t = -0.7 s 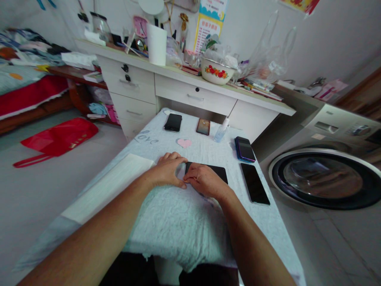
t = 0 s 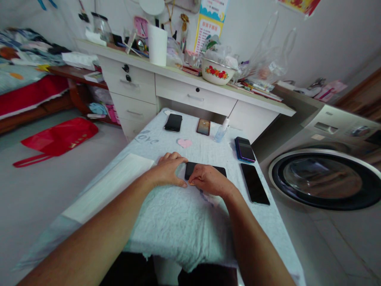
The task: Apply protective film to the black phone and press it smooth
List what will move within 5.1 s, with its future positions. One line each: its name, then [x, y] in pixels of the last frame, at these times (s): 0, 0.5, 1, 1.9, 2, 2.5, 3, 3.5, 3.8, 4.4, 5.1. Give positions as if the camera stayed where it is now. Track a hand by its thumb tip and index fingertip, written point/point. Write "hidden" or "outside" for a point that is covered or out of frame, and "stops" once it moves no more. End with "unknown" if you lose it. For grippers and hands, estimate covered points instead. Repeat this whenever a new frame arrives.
right hand: [193, 181]/[188, 186] [193, 182]/[187, 187] [195, 181]/[189, 186] [197, 166]/[193, 167] [196, 167]/[192, 168] [192, 175]/[187, 179] [193, 174]/[187, 177] [198, 166]/[194, 168] stops

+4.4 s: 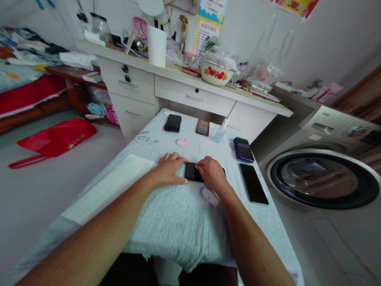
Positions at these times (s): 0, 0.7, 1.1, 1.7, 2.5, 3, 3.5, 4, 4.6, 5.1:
right hand: [200, 166]/[196, 168] [199, 167]/[194, 168] [201, 165]/[197, 167] [203, 164]/[199, 167] [199, 169]/[195, 172] [199, 173]/[194, 175] [198, 174]/[193, 176] [207, 167]/[202, 169] [199, 171]/[194, 172] [197, 175]/[191, 178]

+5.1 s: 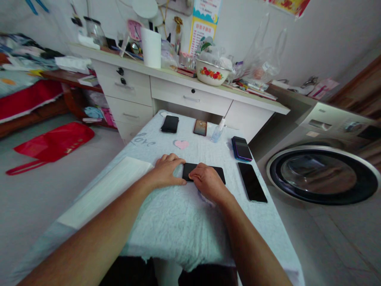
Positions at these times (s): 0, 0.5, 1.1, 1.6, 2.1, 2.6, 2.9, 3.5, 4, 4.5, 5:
right hand: [194, 176]/[188, 179] [196, 175]/[190, 178] [197, 174]/[191, 176] [197, 174]/[191, 176] [197, 174]/[192, 176] [203, 170]/[198, 172] [200, 171]/[196, 173] [197, 171]/[193, 173] [204, 167]/[200, 169] [212, 167]/[208, 168] [205, 169]/[201, 171]

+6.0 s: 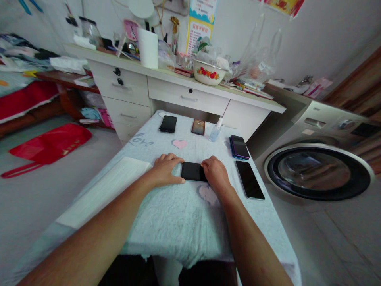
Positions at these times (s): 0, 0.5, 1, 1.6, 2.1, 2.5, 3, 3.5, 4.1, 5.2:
right hand: [205, 164]/[201, 167] [203, 164]/[200, 167] [198, 167]/[193, 169] [204, 164]/[200, 166] [205, 163]/[201, 166] [205, 163]/[201, 166] [205, 164]/[201, 166] [205, 164]/[201, 166] [205, 164]/[201, 166] [200, 168]/[195, 170]

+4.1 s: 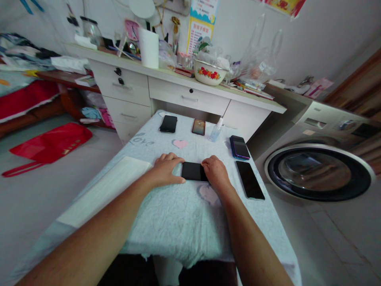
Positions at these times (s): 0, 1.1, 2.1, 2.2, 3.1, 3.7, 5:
right hand: [205, 164]/[201, 166] [201, 168]/[196, 170] [210, 166]/[206, 167] [209, 166]/[206, 168] [206, 180]/[202, 183] [210, 173]/[205, 176] [215, 170]/[210, 172]

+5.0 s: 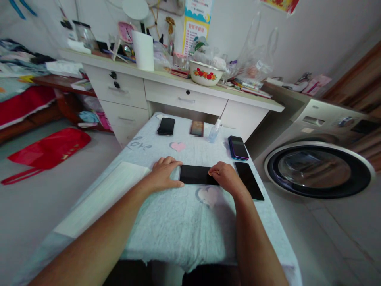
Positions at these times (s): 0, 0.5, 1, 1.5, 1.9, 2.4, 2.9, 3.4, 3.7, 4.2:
left hand: [182, 185]/[183, 165] [183, 184]/[183, 165] [182, 183]/[184, 166] [182, 183]/[185, 166] [182, 183]/[185, 165] [182, 178]/[185, 160] [181, 172]/[182, 161] [180, 167]/[181, 166] [180, 170]/[181, 168] [181, 171]/[180, 170]
right hand: [213, 173]/[209, 175] [219, 170]/[215, 171] [221, 182]/[217, 184] [222, 166]/[219, 168] [222, 165]/[220, 166] [222, 161]/[220, 163] [221, 160]/[218, 160] [220, 161]/[215, 162] [210, 165]/[205, 166] [195, 170]/[188, 168]

